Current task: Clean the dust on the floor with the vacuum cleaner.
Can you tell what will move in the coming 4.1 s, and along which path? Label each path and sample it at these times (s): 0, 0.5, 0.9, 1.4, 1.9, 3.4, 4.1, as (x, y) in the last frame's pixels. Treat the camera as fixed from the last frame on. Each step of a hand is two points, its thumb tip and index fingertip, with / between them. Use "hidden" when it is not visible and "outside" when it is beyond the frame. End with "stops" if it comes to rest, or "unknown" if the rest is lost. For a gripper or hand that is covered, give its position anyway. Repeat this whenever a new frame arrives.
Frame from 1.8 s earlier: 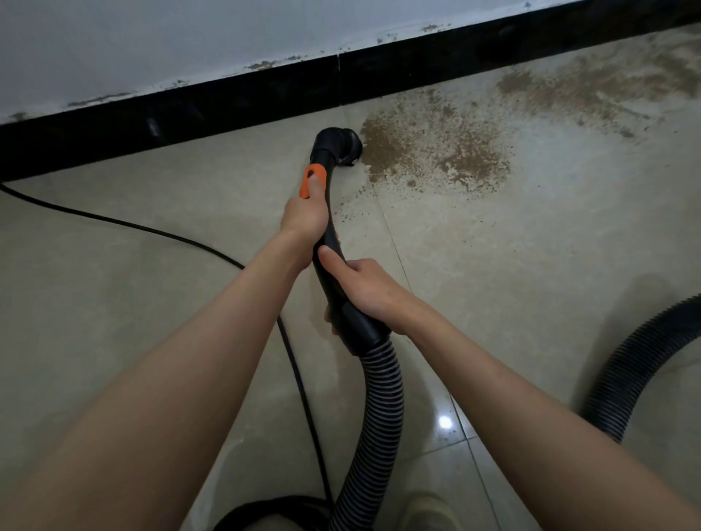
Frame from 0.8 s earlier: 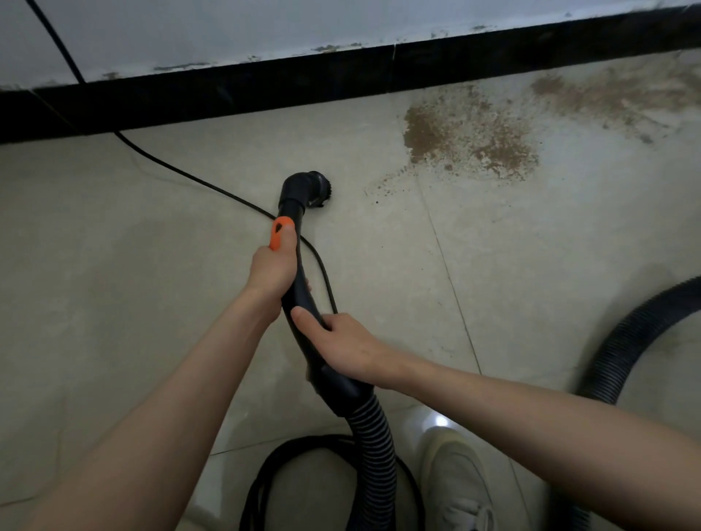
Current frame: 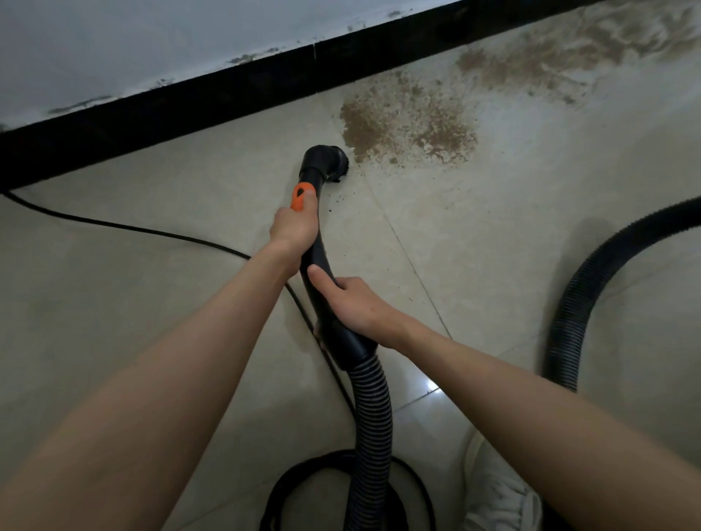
black vacuum hose wand with orange slider and brush nozzle: (315, 257) (302, 287) (321, 310) (312, 368) (352, 402) (320, 293) (375, 416)
left hand: (311, 184)/(308, 218) (299, 213)/(298, 248) (330, 233)/(325, 268) (345, 294)/(333, 322) (392, 337)/(375, 340) (331, 229)/(335, 263) (416, 369)/(403, 396)
right hand: (307, 264)/(318, 307) (295, 300)/(306, 347) (309, 325)/(315, 370) (296, 388)/(281, 421) (398, 300)/(389, 318) (327, 360)/(316, 380) (424, 323)/(418, 338)

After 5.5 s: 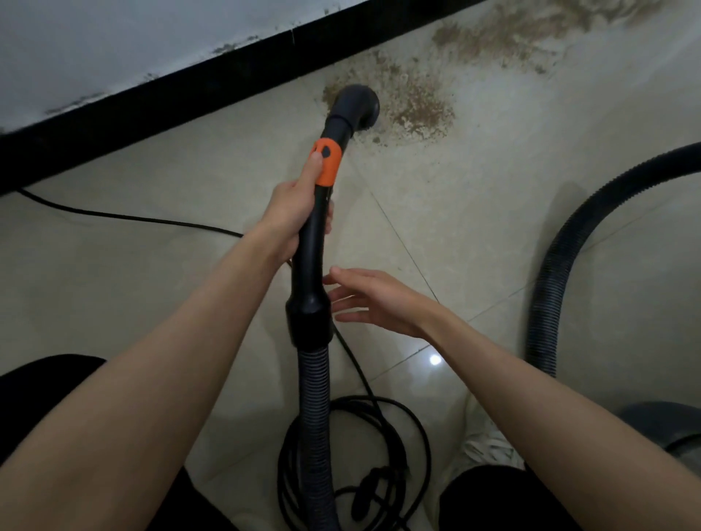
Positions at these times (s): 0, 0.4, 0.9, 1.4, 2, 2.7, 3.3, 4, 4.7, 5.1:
black vacuum hose wand with orange slider and brush nozzle: (314, 219) (301, 177) (289, 188) (304, 152) (353, 134) (386, 123) (383, 109) (322, 148) (358, 147) (388, 130)
left hand: (320, 153)/(331, 194) (286, 113)/(313, 151) (280, 130)/(303, 160) (284, 110)/(305, 149) (334, 94)/(332, 127) (376, 73)/(365, 106) (383, 56)/(373, 89) (313, 90)/(307, 128) (345, 92)/(339, 122) (381, 78)/(370, 108)
right hand: (327, 271)/(319, 286) (312, 287)/(329, 267) (316, 240)/(309, 288) (329, 208)/(339, 206) (379, 168)/(380, 170) (396, 158)/(397, 158) (384, 142)/(386, 146) (333, 181)/(334, 193) (373, 176)/(378, 191) (398, 158)/(402, 178)

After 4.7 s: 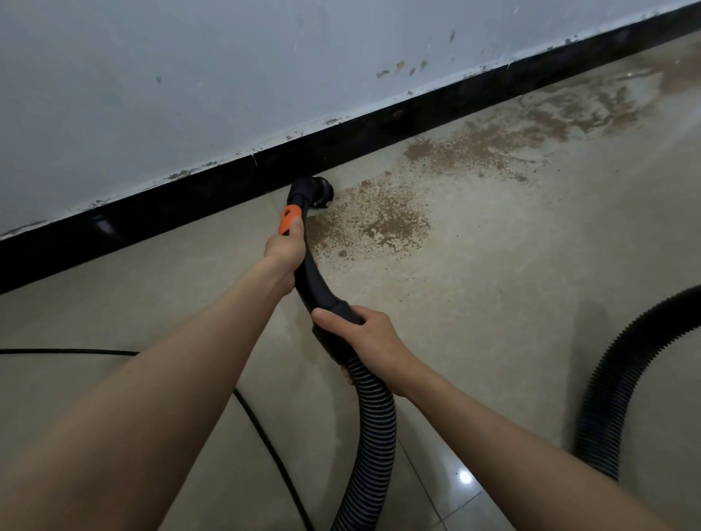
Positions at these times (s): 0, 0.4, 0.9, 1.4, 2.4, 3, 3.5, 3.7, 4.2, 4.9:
black vacuum hose wand with orange slider and brush nozzle: (307, 272) (344, 251) (367, 237) (295, 250) (236, 319) (249, 291) (245, 311) (242, 322) (265, 339) (261, 308)
left hand: (296, 213)/(297, 240) (338, 197)/(333, 224) (367, 184)/(361, 213) (291, 191)/(291, 222) (245, 250)/(250, 287) (248, 214)/(248, 243) (253, 243)/(253, 273) (250, 251)/(253, 286) (267, 264)/(265, 294) (260, 243)/(258, 270)
right hand: (311, 313)/(325, 327) (348, 288)/(358, 308) (364, 270)/(372, 290) (298, 289)/(316, 311) (222, 379)/(245, 401) (238, 343)/(252, 363) (233, 364)/(252, 385) (229, 378)/(252, 399) (257, 400)/(273, 419) (250, 353)/(273, 369)

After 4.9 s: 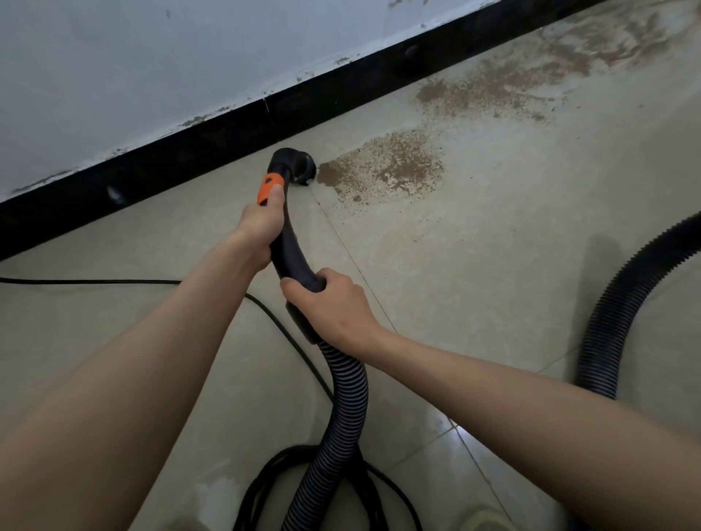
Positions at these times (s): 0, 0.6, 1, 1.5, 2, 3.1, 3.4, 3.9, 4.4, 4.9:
black vacuum hose wand with orange slider and brush nozzle: (285, 243) (288, 246) (289, 231) (334, 219) (373, 197) (285, 228) (292, 251) (328, 245) (372, 228) (403, 207)
left hand: (280, 183)/(278, 212) (286, 189)/(296, 226) (285, 173)/(292, 209) (327, 162)/(327, 191) (369, 143)/(364, 173) (285, 165)/(289, 203) (287, 191)/(296, 229) (320, 186)/(326, 219) (365, 173)/(365, 198) (405, 155)/(398, 186)
right hand: (280, 278)/(300, 295) (283, 282)/(309, 297) (286, 264)/(309, 278) (333, 252)/(353, 267) (369, 227)/(381, 247) (278, 255)/(299, 282) (291, 283)/(312, 310) (330, 279)/(347, 305) (374, 259)/(382, 287) (404, 235)/(411, 262)

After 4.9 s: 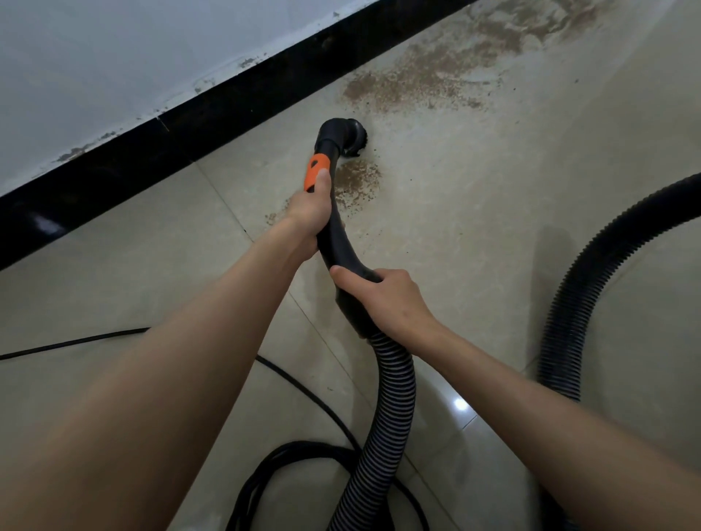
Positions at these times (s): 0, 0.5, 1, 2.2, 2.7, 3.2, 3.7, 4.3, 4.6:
black vacuum hose wand with orange slider and brush nozzle: (330, 230) (327, 228) (207, 302) (233, 349) (291, 324) (315, 282) (351, 248) (235, 305) (232, 335)
left hand: (325, 168)/(327, 201) (320, 164)/(321, 197) (199, 224)/(220, 265) (208, 279)/(234, 309) (271, 253)/(283, 281) (298, 219)/(310, 247) (349, 182)/(346, 214) (227, 227)/(241, 262) (227, 245)/(244, 281)
right hand: (329, 268)/(345, 295) (320, 265)/(338, 290) (187, 357)/(225, 375) (232, 419)/(275, 434) (291, 382)/(317, 403) (318, 333)/(338, 353) (346, 290)/(360, 316) (236, 359)/(265, 384) (225, 406)/(260, 426)

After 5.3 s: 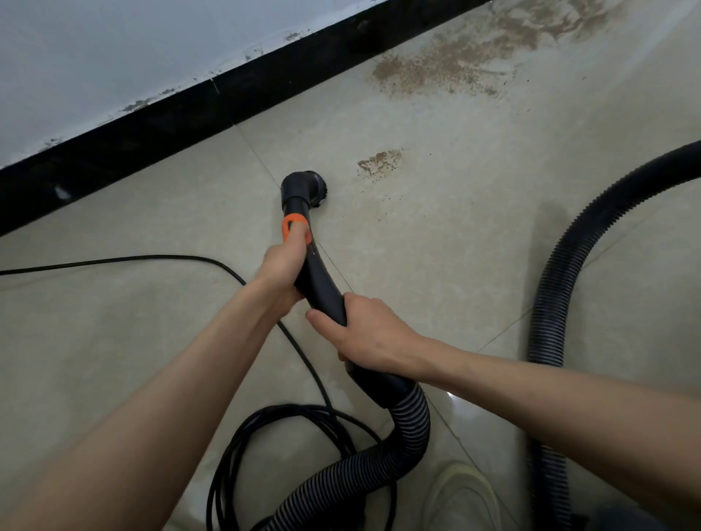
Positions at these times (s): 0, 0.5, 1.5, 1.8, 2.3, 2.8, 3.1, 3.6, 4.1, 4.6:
black vacuum hose wand with orange slider and brush nozzle: (315, 279) (328, 308) (358, 284) (326, 278) (371, 245) (387, 214) (351, 222) (394, 237) (422, 247) (433, 276)
left hand: (306, 224)/(312, 249) (314, 239)/(322, 265) (351, 219)/(355, 240) (312, 218)/(320, 238) (366, 182)/(364, 206) (395, 154)/(386, 181) (352, 162)/(347, 189) (398, 172)/(393, 200) (439, 187)/(434, 213) (457, 211)/(450, 235)
right hand: (303, 309)/(332, 322) (319, 340)/(354, 360) (346, 302)/(368, 328) (319, 298)/(346, 321) (361, 255)/(382, 281) (376, 219)/(393, 248) (340, 229)/(359, 262) (380, 241)/(395, 273) (406, 247)/(411, 280) (425, 265)/(415, 307)

